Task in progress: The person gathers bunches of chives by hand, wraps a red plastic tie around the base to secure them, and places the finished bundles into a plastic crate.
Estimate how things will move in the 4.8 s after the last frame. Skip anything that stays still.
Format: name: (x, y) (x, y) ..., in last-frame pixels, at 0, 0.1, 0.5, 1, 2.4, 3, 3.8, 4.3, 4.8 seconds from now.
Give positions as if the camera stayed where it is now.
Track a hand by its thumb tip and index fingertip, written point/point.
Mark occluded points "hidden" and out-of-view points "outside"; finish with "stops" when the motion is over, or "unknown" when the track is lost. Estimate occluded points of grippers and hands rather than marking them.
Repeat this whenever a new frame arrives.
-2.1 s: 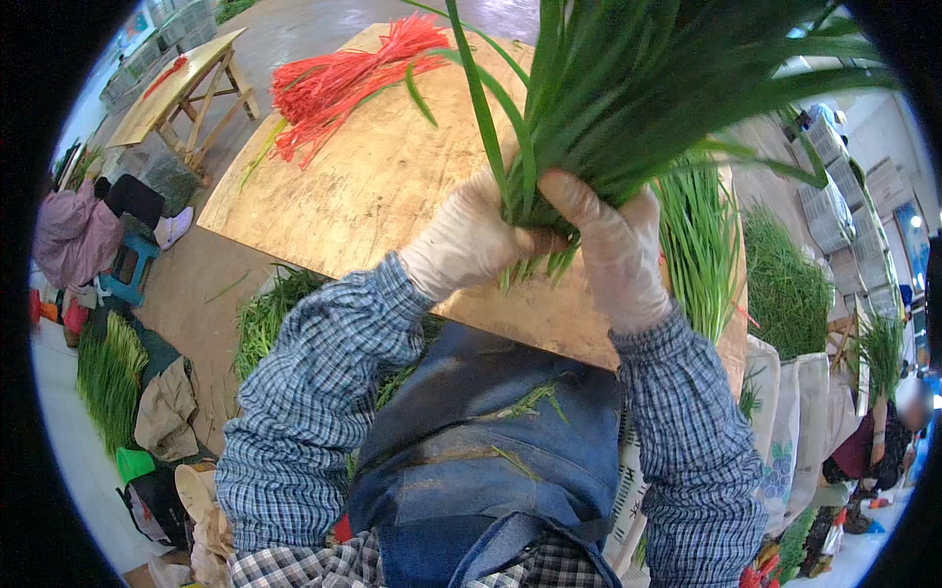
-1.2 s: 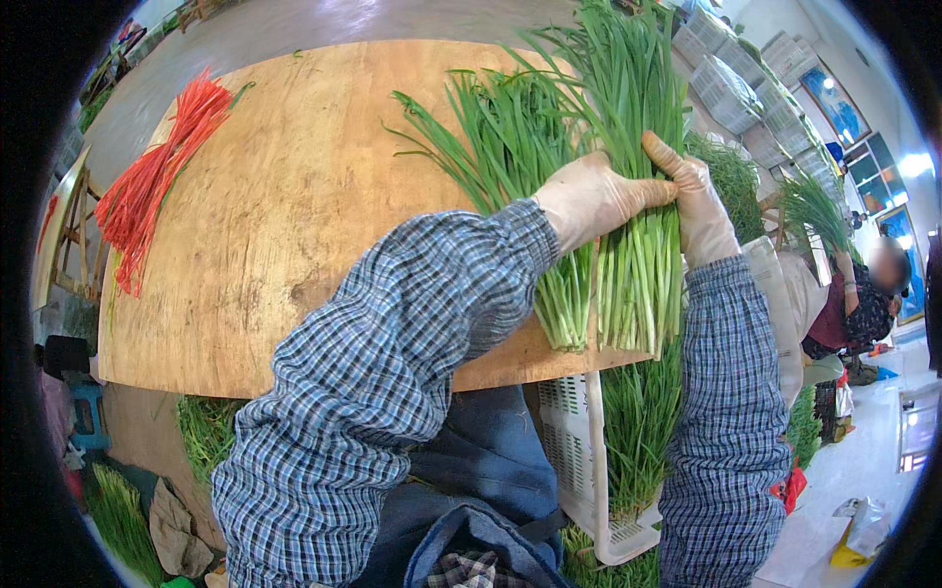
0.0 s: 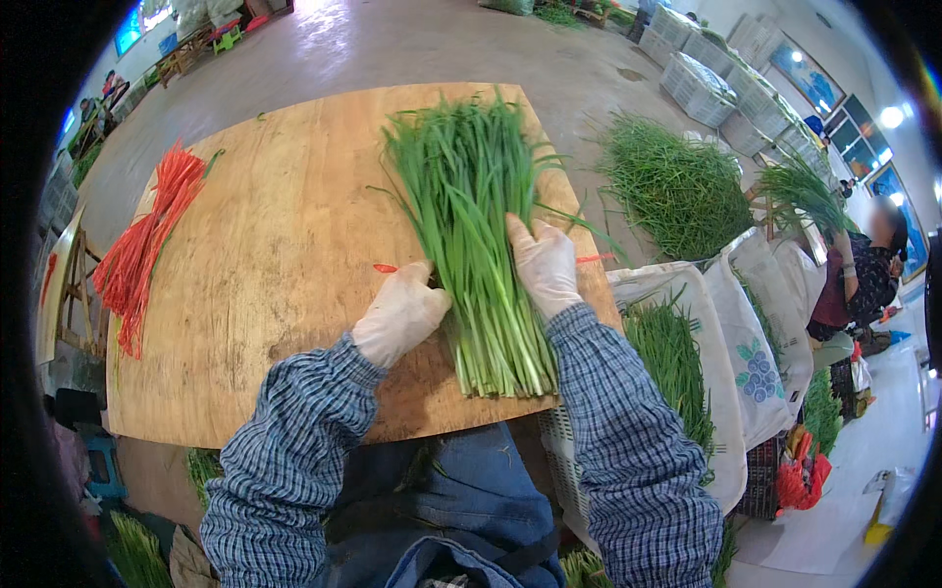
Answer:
bunch of green chives: (483, 247) (478, 244) (506, 244) (497, 245) stops
left hand: (446, 290)/(443, 279) (430, 293)/(427, 283) (434, 297)/(437, 273) (424, 300)/(430, 275) (378, 333)/(391, 320) (503, 482)/(513, 474) (512, 481)/(517, 475) (511, 483)/(520, 475) (516, 491)/(523, 482)
right hand: (507, 216)/(527, 241) (506, 214)/(527, 236) (564, 214)/(583, 223) (586, 183)/(584, 207) (765, 349)/(752, 342) (600, 531)/(649, 514) (620, 516)/(670, 496) (626, 516)/(653, 503) (617, 512)/(645, 501)

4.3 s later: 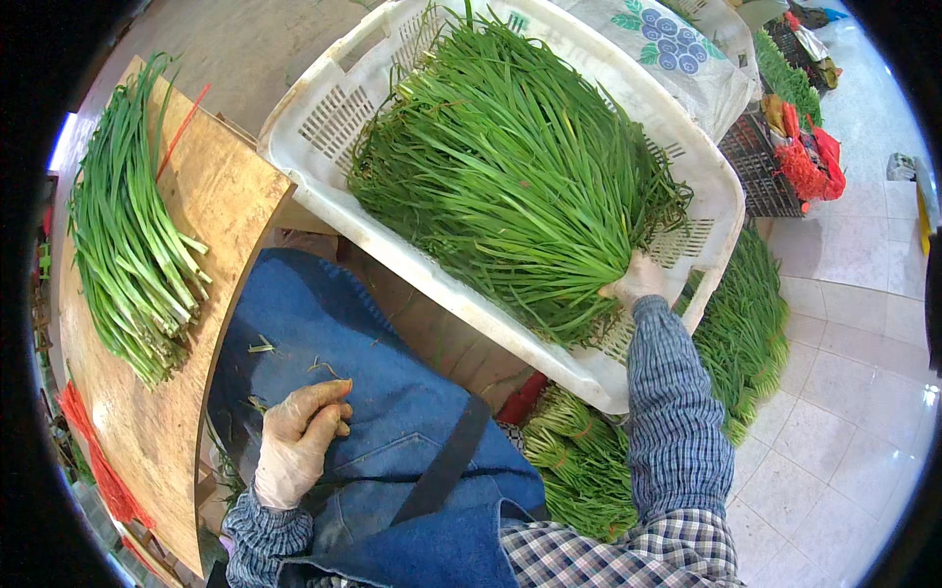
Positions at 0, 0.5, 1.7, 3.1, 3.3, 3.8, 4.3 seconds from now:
bunch of green chives: (537, 191) (537, 191) (501, 181) (232, 21) (101, 389) (212, 464) (218, 442)
left hand: (330, 411)/(343, 389) (343, 417)/(353, 395) (540, 230)/(539, 243) outside/(137, 437) outside/(161, 537) (239, 563)/(232, 525) (199, 551)/(203, 505)
right hand: (605, 297)/(633, 261) (593, 296)/(623, 263) (538, 267)/(554, 260) outside/(189, 413) outside/(128, 528) (250, 525)/(243, 495) (188, 477)/(197, 453)

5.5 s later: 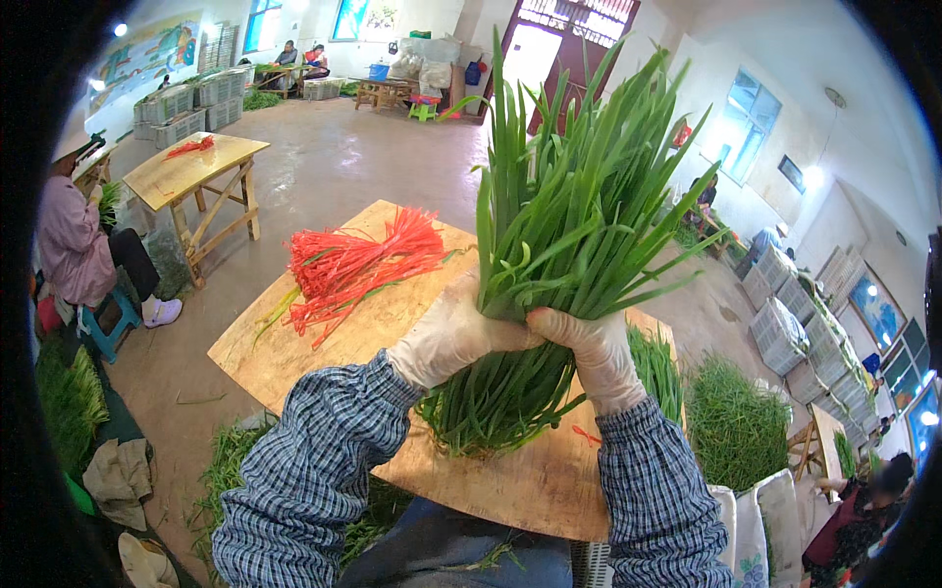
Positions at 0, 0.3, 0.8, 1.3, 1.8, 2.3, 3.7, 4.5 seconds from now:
bunch of green chives: (545, 272) (553, 273) (556, 277) (560, 275) (559, 278) (564, 286) (566, 276) (564, 314)
left hand: (540, 335)/(543, 280) (556, 322)/(550, 264) (548, 322)/(542, 286) (504, 293)/(497, 269) (517, 265)/(518, 261) (477, 310)/(479, 297) (551, 347)/(513, 269) (355, 313)/(370, 304)
right hand: (532, 317)/(539, 274) (522, 302)/(535, 246) (517, 248)/(530, 225) (551, 240)/(551, 231) (543, 241)/(545, 229) (553, 243)/(552, 240) (550, 244)/(558, 229) (586, 240)/(584, 246)

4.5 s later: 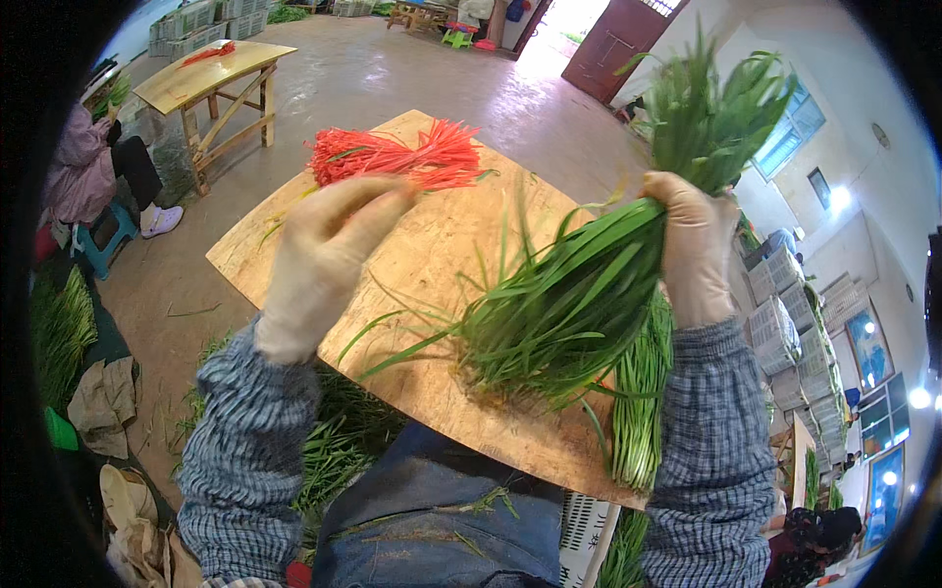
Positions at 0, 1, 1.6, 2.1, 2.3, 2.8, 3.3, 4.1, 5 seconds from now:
bunch of green chives: (618, 250) (560, 222) (544, 219) (556, 219) (557, 217) (586, 223) (554, 226) (570, 251) (605, 265)
left hand: (391, 205)/(406, 200) (444, 373)/(431, 324) (419, 327)/(426, 291) (446, 335)/(440, 297) (456, 325)/(448, 273) (464, 315)/(465, 266) (436, 326)/(437, 285) (295, 403)/(303, 391) (506, 393)/(489, 361)
right hand: (656, 178)/(652, 184) (604, 144)/(606, 143) (602, 132)/(600, 138) (602, 141)/(600, 147) (609, 137)/(607, 140) (638, 160)/(640, 155) (622, 138)/(617, 164) (656, 171)/(658, 189) (673, 186)/(676, 192)

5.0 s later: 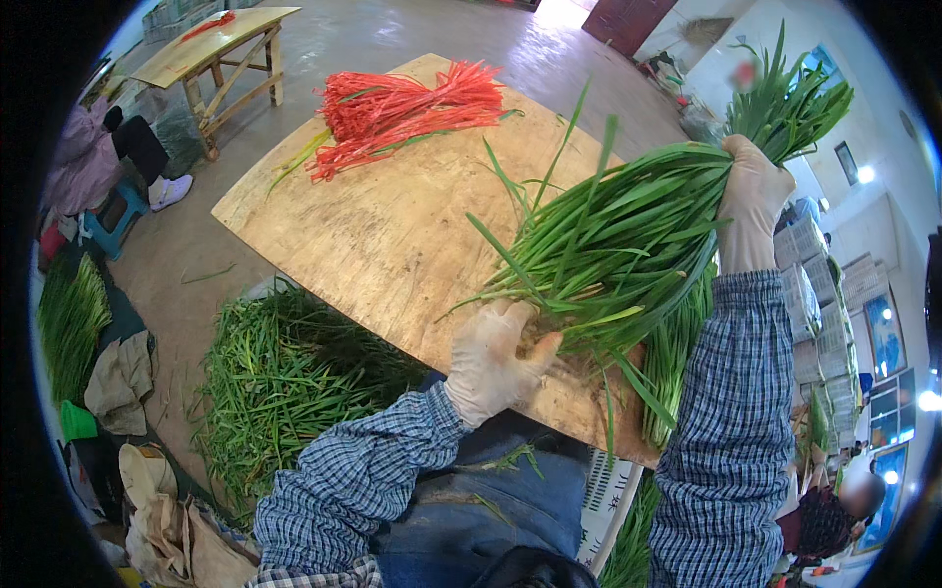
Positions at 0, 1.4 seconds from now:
bunch of green chives: (655, 213) (662, 187)
left hand: (549, 343)/(532, 308) (400, 373)/(399, 357)
right hand: (726, 136)/(728, 143) (783, 118)/(778, 122)

